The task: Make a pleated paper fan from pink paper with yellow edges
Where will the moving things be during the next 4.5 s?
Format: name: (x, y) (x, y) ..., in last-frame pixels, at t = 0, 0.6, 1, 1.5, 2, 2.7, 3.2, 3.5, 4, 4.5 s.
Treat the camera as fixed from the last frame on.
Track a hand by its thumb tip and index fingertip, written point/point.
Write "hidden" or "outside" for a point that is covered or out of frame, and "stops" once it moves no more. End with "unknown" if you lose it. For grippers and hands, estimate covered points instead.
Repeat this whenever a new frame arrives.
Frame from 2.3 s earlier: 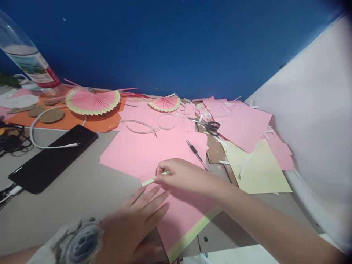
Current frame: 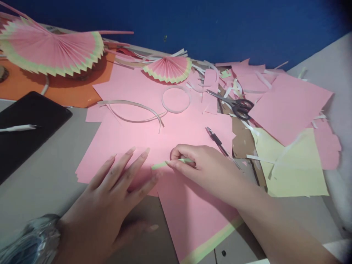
left hand: (149, 217)/(160, 175) (151, 212)/(157, 170) (152, 213)/(157, 171) (151, 213)/(156, 171) (153, 217)/(156, 167) (151, 216)/(157, 166) (151, 217)/(157, 167) (149, 218)/(158, 168) (157, 206)/(165, 161) (159, 209)/(166, 160)

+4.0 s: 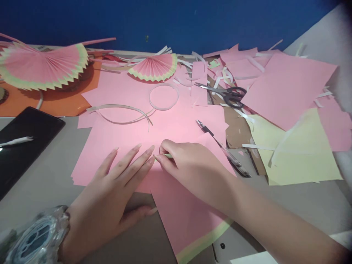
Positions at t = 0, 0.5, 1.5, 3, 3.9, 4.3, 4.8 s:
pink paper sheet with yellow edge: (190, 203) (190, 203) (190, 203) (193, 198) (187, 197) (193, 208) (188, 210)
narrow yellow paper strip: (168, 156) (156, 160) (180, 160) (176, 173) (178, 169) (168, 165) (167, 163)
left hand: (151, 203)/(154, 158) (153, 206)/(155, 158) (150, 203)/(154, 160) outside/(222, 215) outside/(221, 206) (149, 220)/(155, 176) (149, 235)/(151, 181)
right hand: (164, 153)/(174, 164) (167, 157)/(170, 164) (185, 149)/(199, 166) (172, 167)/(201, 186) (168, 172)/(198, 179) (175, 165)/(190, 171) (173, 159)/(185, 166)

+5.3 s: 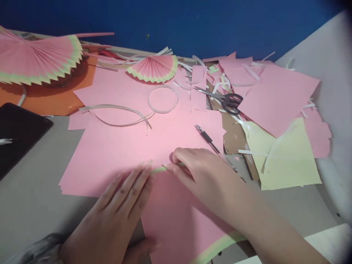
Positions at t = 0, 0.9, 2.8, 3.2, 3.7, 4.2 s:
narrow yellow paper strip: (165, 168) (165, 168) (165, 169) (176, 169) (178, 170) (180, 170)
left hand: (156, 233)/(157, 179) (156, 232)/(156, 181) (157, 220)/(160, 171) stops
right hand: (175, 163)/(185, 172) (173, 161)/(184, 169) (179, 167)/(185, 179) (176, 148)/(188, 170) (170, 156)/(183, 176) (199, 153)/(197, 161)

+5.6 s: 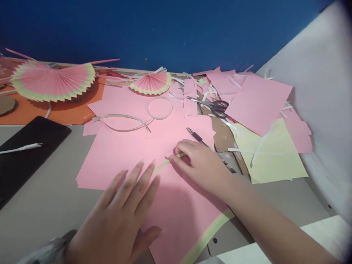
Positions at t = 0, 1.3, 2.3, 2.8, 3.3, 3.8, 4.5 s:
left hand: (161, 221)/(160, 176) (161, 212)/(160, 165) (164, 216)/(160, 166) (165, 215)/(159, 165) (157, 216)/(154, 167) (161, 225)/(160, 174) (179, 207)/(174, 159)
right hand: (173, 155)/(182, 160) (174, 154)/(178, 161) (174, 155)/(179, 160) (173, 154)/(179, 160) (173, 154)/(178, 159) (173, 154)/(177, 159) (178, 148)/(182, 153)

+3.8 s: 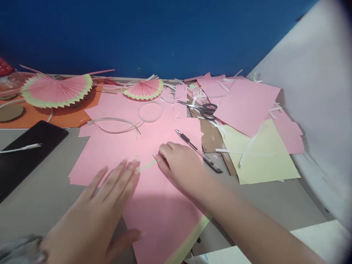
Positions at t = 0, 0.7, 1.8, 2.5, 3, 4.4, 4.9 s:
pink paper sheet with yellow edge: (164, 206) (164, 206) (164, 206) (164, 206) (164, 206) (163, 206) (161, 199)
narrow yellow paper strip: (150, 165) (158, 157) (162, 158) (162, 158) (162, 158) (154, 165) (154, 161)
left hand: (143, 221)/(143, 172) (163, 204)/(160, 159) (162, 204)/(159, 162) (161, 203)/(160, 161) (159, 203)/(160, 161) (149, 172)/(149, 166) (147, 168)/(139, 177)
right hand: (159, 155)/(164, 159) (164, 148)/(169, 153) (165, 152)/(178, 152) (165, 148)/(178, 150) (169, 148)/(177, 150) (160, 159)/(158, 155) (167, 149)/(166, 156)

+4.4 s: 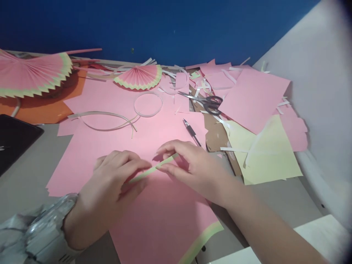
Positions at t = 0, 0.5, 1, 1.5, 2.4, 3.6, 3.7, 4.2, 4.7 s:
pink paper sheet with yellow edge: (164, 213) (161, 205) (163, 207) (166, 200) (169, 175) stops
narrow yellow paper strip: (154, 169) (154, 165) (151, 166) (152, 165) hidden (150, 133) (150, 133) (150, 133) hidden
curved yellow paper strip: (106, 131) (106, 131) (106, 131) (106, 131) (99, 131) (136, 138) (131, 146) (139, 135) (98, 142)
curved yellow paper strip: hidden hidden hidden hidden (66, 114) (59, 139) stops
left hand: (147, 177)/(148, 170) (145, 173)/(136, 184) (142, 170)/(137, 182) (143, 170)/(137, 182) (150, 204)/(147, 214) (99, 143)/(118, 160) (95, 140)/(119, 148) (126, 151)/(130, 165) (144, 176)/(139, 192)
right hand: (161, 164)/(158, 157) (170, 151)/(169, 159) (167, 153)/(170, 156) (175, 144)/(175, 148) (119, 128)/(118, 124) (175, 136)/(168, 140) (166, 144)/(165, 156) (159, 144)/(152, 154) (117, 131)/(121, 134)

